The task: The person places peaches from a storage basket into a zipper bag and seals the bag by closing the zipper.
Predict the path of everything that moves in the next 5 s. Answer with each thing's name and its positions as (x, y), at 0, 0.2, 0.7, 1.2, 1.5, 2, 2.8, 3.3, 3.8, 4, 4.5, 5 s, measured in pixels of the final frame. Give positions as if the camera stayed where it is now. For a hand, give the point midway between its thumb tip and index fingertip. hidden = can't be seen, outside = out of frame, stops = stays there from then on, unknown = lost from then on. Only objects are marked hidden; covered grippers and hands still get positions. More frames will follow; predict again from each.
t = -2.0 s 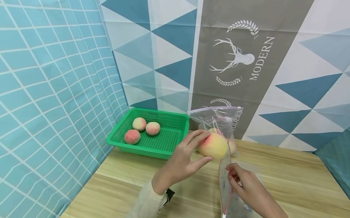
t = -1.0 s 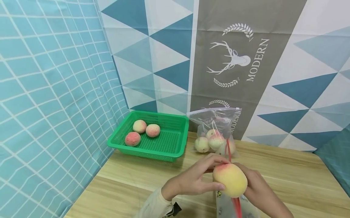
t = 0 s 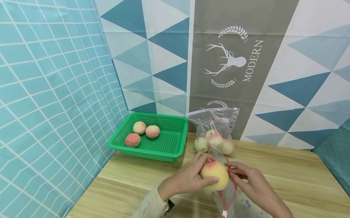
large yellow peach: (214, 176) (214, 176) (210, 176) (207, 171) (208, 173) (211, 172) (214, 173) (215, 173) (244, 193) stops
clear bag with red zipper: (231, 194) (232, 194) (231, 190) (230, 186) (229, 187) (230, 186) (232, 187) (232, 186) (232, 185) (234, 183) (235, 182) (227, 179)
left hand: (215, 172) (215, 172) (213, 173) (211, 173) (212, 175) (214, 177) (215, 178) (214, 177) (209, 176) (207, 174) (211, 175) (203, 167)
right hand: (224, 171) (225, 170) (231, 168) (235, 165) (235, 165) (235, 165) (236, 165) (236, 165) (239, 164) (244, 163) (250, 162) (240, 164)

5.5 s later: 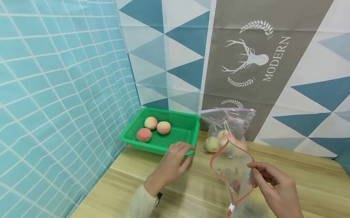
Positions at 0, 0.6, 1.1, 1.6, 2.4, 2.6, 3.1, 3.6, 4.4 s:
pinkish-red peach: (144, 135) (144, 135) (143, 136) (145, 135) (150, 137) (150, 137) (150, 133) (150, 133) (148, 127)
left hand: (191, 155) (146, 141) (139, 134) (142, 133) (146, 136) (146, 137) (147, 132) (147, 131) (144, 125)
right hand: (249, 170) (242, 167) (249, 176) (249, 183) (247, 185) (248, 188) (247, 188) (246, 186) (242, 183)

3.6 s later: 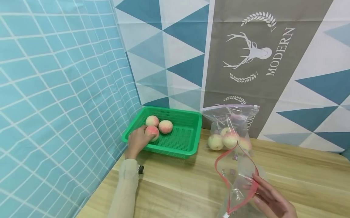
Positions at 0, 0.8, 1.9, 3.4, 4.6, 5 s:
pinkish-red peach: (151, 133) (149, 127) (148, 124) (154, 122) (167, 125) (173, 129)
left hand: (148, 131) (145, 125) (146, 122) (152, 122) (165, 125) (172, 130)
right hand: (252, 186) (248, 183) (253, 171) stops

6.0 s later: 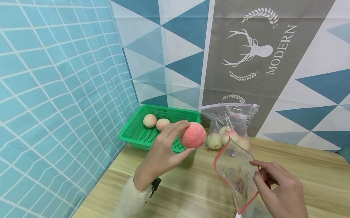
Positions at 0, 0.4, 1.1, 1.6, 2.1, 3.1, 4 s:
pinkish-red peach: (193, 135) (209, 147) (220, 172) (219, 173) (250, 205) stops
clear bag with red zipper: (240, 179) (239, 179) (242, 183) (243, 184) (245, 185) (248, 183) (260, 176)
left hand: (189, 138) (206, 151) (220, 177) (219, 180) (215, 182) (210, 171) (225, 149)
right hand: (254, 171) (252, 171) (261, 166) (262, 165) (264, 164) (270, 168) (305, 161)

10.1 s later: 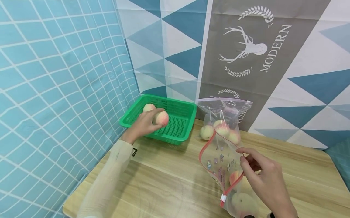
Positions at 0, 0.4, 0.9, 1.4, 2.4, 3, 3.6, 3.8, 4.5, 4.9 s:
cream and pink peach: (161, 119) (165, 120) (172, 125) (180, 133) (195, 145) (211, 154) (208, 159) (207, 163) (209, 167) (210, 170)
clear bag with red zipper: (230, 176) (231, 175) (232, 175) (232, 175) (233, 175) (235, 176) (238, 178) (236, 178) stops
left hand: (161, 118) (165, 120) (171, 126) (180, 135) (194, 148) (211, 157) (207, 164) (206, 166) (208, 171) (209, 173)
right hand: (237, 156) (238, 156) (240, 156) (239, 156) (240, 157) (241, 157) (246, 157) stops

